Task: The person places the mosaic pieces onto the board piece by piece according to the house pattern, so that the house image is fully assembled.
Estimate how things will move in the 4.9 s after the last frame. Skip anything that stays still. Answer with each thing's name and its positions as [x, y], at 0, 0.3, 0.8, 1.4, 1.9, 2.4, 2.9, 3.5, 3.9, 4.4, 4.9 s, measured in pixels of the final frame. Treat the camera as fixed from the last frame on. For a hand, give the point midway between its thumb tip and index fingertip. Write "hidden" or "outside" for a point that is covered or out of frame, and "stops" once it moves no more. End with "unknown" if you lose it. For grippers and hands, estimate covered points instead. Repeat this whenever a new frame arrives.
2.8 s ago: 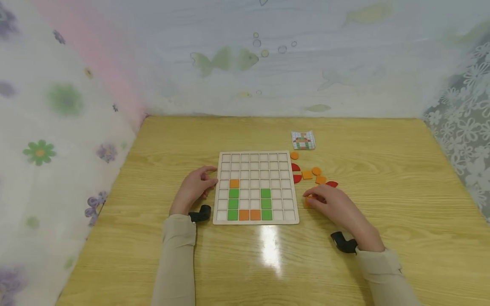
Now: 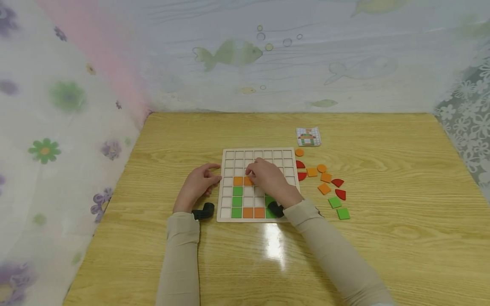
orange square tile: [325, 189] [325, 189] [325, 189] [325, 189] [325, 189] [325, 189] [324, 188] [321, 189] [320, 188] [317, 185] [309, 183]
right hand: [246, 177] [246, 178] [256, 179] [273, 180] [299, 176] [315, 178] [322, 184] [319, 191] [317, 190] [314, 187] [306, 185]

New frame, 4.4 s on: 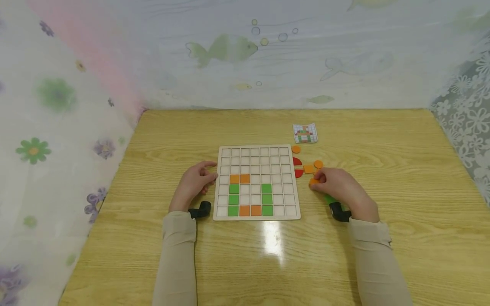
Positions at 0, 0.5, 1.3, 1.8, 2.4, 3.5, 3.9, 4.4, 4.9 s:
orange square tile: [314, 183] [306, 181] [280, 177] [265, 176] [256, 177] stops
right hand: [311, 184] [303, 182] [277, 180] [260, 179] [252, 180] [250, 181] [252, 178] [270, 174] [297, 170]

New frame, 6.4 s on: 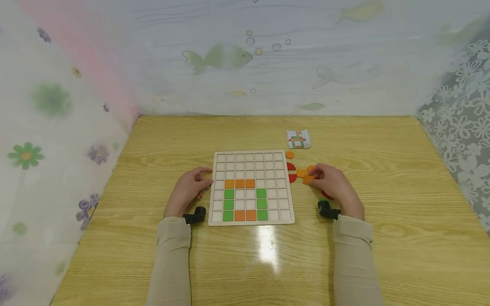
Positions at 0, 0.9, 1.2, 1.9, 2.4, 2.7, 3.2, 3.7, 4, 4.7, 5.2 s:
orange square tile: [309, 179] [277, 181] [267, 182] [260, 183] stops
red quarter-circle tile: [318, 182] [318, 182] [318, 182] [318, 182] [318, 182] [318, 182] [318, 182] [318, 182] [318, 183] [313, 182] [282, 181]
right hand: [306, 178] [277, 178] [266, 179] [258, 181] [259, 178] [269, 177] [293, 179] [315, 179] [315, 183] [310, 182] [285, 178]

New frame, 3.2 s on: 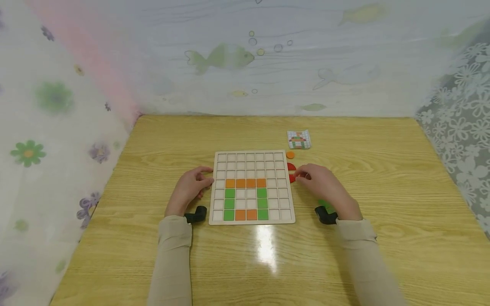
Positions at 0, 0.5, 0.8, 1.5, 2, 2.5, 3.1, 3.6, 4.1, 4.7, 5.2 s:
red quarter-circle tile: [318, 182] [318, 182] [319, 181] [315, 181] [286, 179] [257, 178] [228, 183] [220, 185] stops
right hand: [293, 179] [316, 180] [316, 183] [311, 182] [285, 178] [255, 176] [224, 181] [217, 182] [217, 185] [216, 181] [230, 177]

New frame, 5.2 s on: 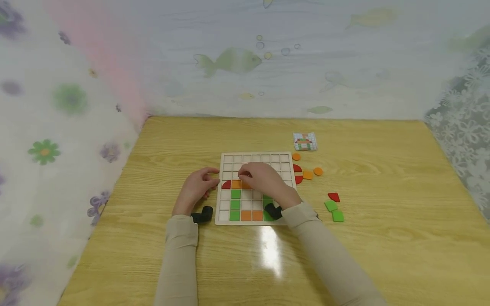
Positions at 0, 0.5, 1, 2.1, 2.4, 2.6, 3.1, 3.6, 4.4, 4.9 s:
red quarter-circle tile: [334, 197] [334, 197] hidden [335, 195] [334, 196] [337, 193] [330, 184] [312, 178] [278, 182] [278, 180]
right hand: [237, 177] [262, 185] [289, 191] [332, 195] [331, 197] [331, 192] [322, 187] [307, 180] [274, 180] [277, 180]

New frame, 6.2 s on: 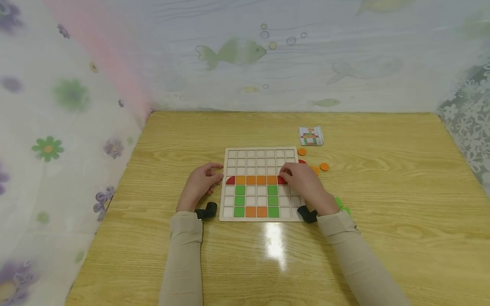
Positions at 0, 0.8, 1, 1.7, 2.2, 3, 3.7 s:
green square tile: [347, 212] [347, 212] [347, 212] [344, 213] [345, 208] [317, 190] [273, 176]
right hand: [278, 175] [306, 184] [319, 188] [339, 206] [341, 209] [312, 189] [268, 173]

